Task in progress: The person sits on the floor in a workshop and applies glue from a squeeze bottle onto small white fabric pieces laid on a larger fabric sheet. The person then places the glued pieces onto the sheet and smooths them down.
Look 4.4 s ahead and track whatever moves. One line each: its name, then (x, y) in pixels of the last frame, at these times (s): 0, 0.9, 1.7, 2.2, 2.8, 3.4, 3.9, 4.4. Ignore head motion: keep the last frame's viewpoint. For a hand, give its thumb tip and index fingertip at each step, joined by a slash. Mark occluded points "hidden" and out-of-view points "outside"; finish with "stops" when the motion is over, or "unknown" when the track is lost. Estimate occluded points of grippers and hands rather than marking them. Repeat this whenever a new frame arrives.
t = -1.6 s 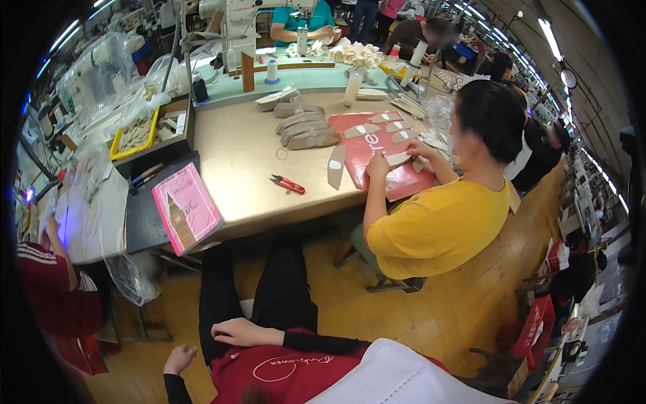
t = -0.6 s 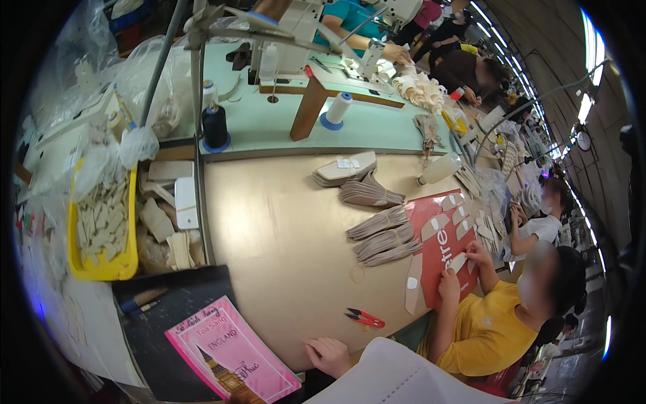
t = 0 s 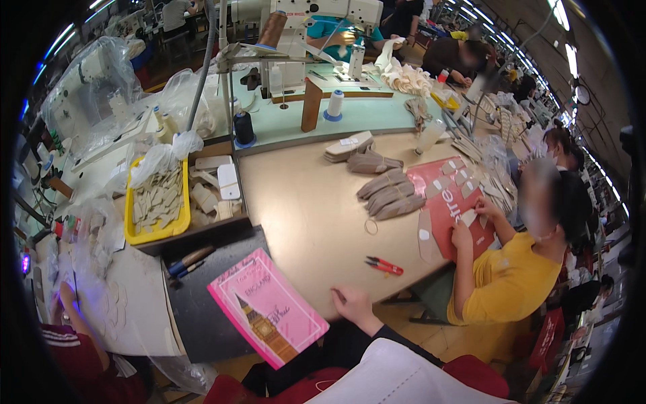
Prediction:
pink notebook: (268, 307) (269, 306) (280, 120) (278, 127) stops
left hand: (269, 339)/(273, 340) (262, 348)/(265, 344) (256, 326)/(255, 327) (250, 324)/(249, 325) (240, 323)/(240, 325) (230, 330)/(232, 331) (229, 324)/(230, 324) (237, 320)/(237, 320)
right hand: (334, 293)/(334, 290) (315, 312)/(311, 305) (303, 124)/(307, 115) (306, 202)/(306, 189) (318, 284)/(314, 281) (314, 294)/(311, 292) (311, 289)/(307, 286) (310, 289)/(308, 286)

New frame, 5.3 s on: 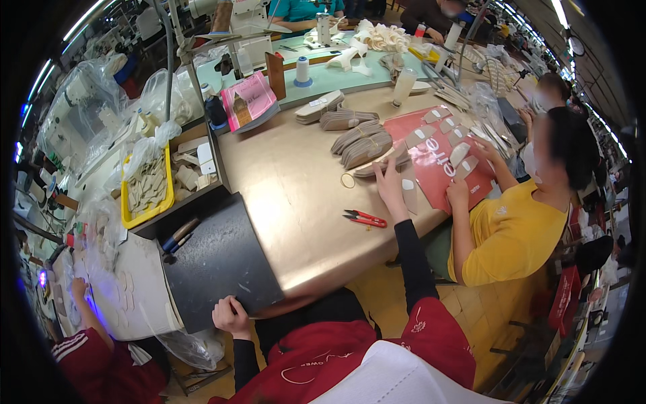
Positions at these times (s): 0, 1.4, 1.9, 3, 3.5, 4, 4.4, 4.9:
stack of tan fabric pieces: (382, 165) (289, 258) (294, 258) (267, 244) (293, 236) (303, 230) stops
small white card with hole: hidden hidden hidden hidden (277, 257) (213, 266) (216, 267) (217, 278)
twisted yellow rubber band: hidden (303, 264) (305, 265) (334, 221) (323, 213) stops
left hand: (230, 297)/(233, 299) (300, 251)/(301, 243) (303, 254)/(303, 245) (246, 240)/(260, 222) (268, 252)/(265, 237) (212, 262)/(207, 253) (217, 267)/(207, 255) (213, 275)/(204, 264)
right hand: (376, 164)/(384, 159) (315, 265)/(316, 261) (317, 262)/(321, 264) (334, 233)/(332, 218) (312, 244)/(311, 230) (348, 191)/(350, 173) (392, 102)/(410, 97) (395, 90)/(406, 86)

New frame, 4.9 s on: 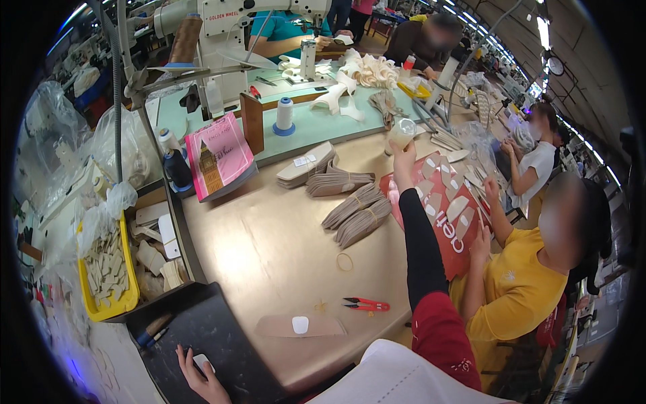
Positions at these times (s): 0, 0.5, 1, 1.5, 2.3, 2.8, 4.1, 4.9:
translucent glue squeeze bottle: (402, 134) (394, 284) (389, 347) (386, 352) (406, 335) (403, 344) (400, 359) (306, 288)
stack of tan fabric pieces: (301, 326) (301, 326) (301, 326) (301, 326) (301, 326) (301, 326) (317, 338) (314, 336)
small off-white square pad: hidden hidden hidden hidden (217, 343) (218, 362) stops
left hand: (197, 361)/(185, 349) (293, 345)/(285, 321) (322, 355)/(324, 343) (322, 361)/(321, 353) (209, 347)/(207, 339) (197, 354)/(197, 343) (307, 349)/(304, 330) (274, 301)/(272, 292)
right hand: (390, 139)/(401, 133) (400, 284)/(393, 243) (397, 341)/(385, 296) (394, 341)/(378, 306) (404, 326)/(405, 296) (388, 338)/(404, 302) (387, 355)/(404, 314) (297, 281)/(303, 268)

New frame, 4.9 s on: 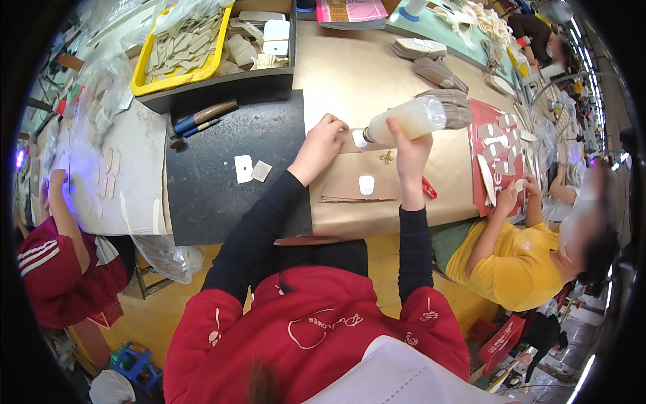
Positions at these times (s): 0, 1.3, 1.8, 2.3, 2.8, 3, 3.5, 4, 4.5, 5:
translucent glue squeeze bottle: (408, 120) (393, 122) (387, 124) (387, 125) (385, 130) (396, 134) (477, 184) (469, 228) stops
tan fabric piece with white patch: (359, 139) (359, 141) (355, 143) (354, 145) (351, 143) (358, 140) (363, 135) (383, 120) stops
left hand: (343, 138)/(345, 128) (344, 141)/(343, 136) (343, 140)/(343, 136) (344, 142)/(343, 137) (336, 139)/(342, 135) (336, 140)/(341, 127) (338, 134)/(339, 123) (363, 113)/(361, 105) (349, 203)/(357, 169) (383, 161)/(384, 153)
right hand: (390, 119)/(396, 114) (373, 124)/(384, 119) (366, 130)/(376, 123) (366, 131)/(376, 124) (364, 135)/(375, 127) (373, 139)/(385, 130) (489, 187)/(481, 170) (480, 232)/(478, 215) (486, 238)/(477, 214) (486, 243)/(477, 216)

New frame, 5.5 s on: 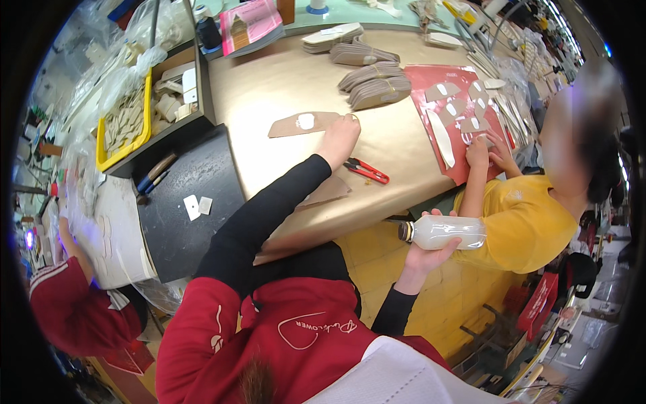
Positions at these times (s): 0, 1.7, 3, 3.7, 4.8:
translucent glue squeeze bottle: (444, 232) (434, 223) (419, 229) (426, 240) (333, 176)
tan fabric piece with white patch: (305, 123) (305, 123) (307, 124) (392, 126) (356, 133)
yellow rubber band loop: (353, 119) (195, 152) stops
left hand: (350, 131)/(351, 129) (203, 162)/(196, 154) (287, 131)/(281, 116) (382, 128)/(384, 121) (291, 207)/(290, 182)
right hand: (461, 239)/(452, 212) (448, 226)/(438, 202) (435, 231)/(423, 206) (443, 243)/(430, 218) (311, 185)/(329, 156)

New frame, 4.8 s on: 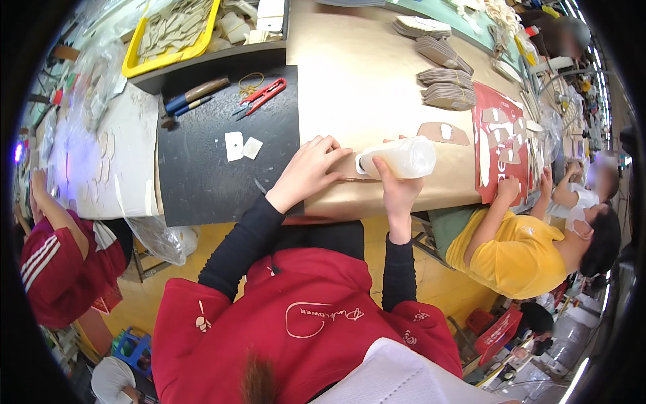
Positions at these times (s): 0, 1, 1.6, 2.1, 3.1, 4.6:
translucent glue squeeze bottle: (399, 160) (401, 160) (462, 185) (414, 121) (389, 99) (469, 264)
tan fabric piece with white patch: (352, 164) (352, 164) (367, 157) (353, 116) hidden (464, 159)
left hand: (341, 176)/(349, 150) (341, 176)/(348, 152) (350, 149)/(357, 140) (336, 119)/(336, 108) unknown
right hand: (374, 161)/(400, 140) (372, 162)/(396, 141) (467, 184)/(470, 162) (397, 115)/(414, 103) (364, 102)/(380, 98) (476, 262)/(484, 255)

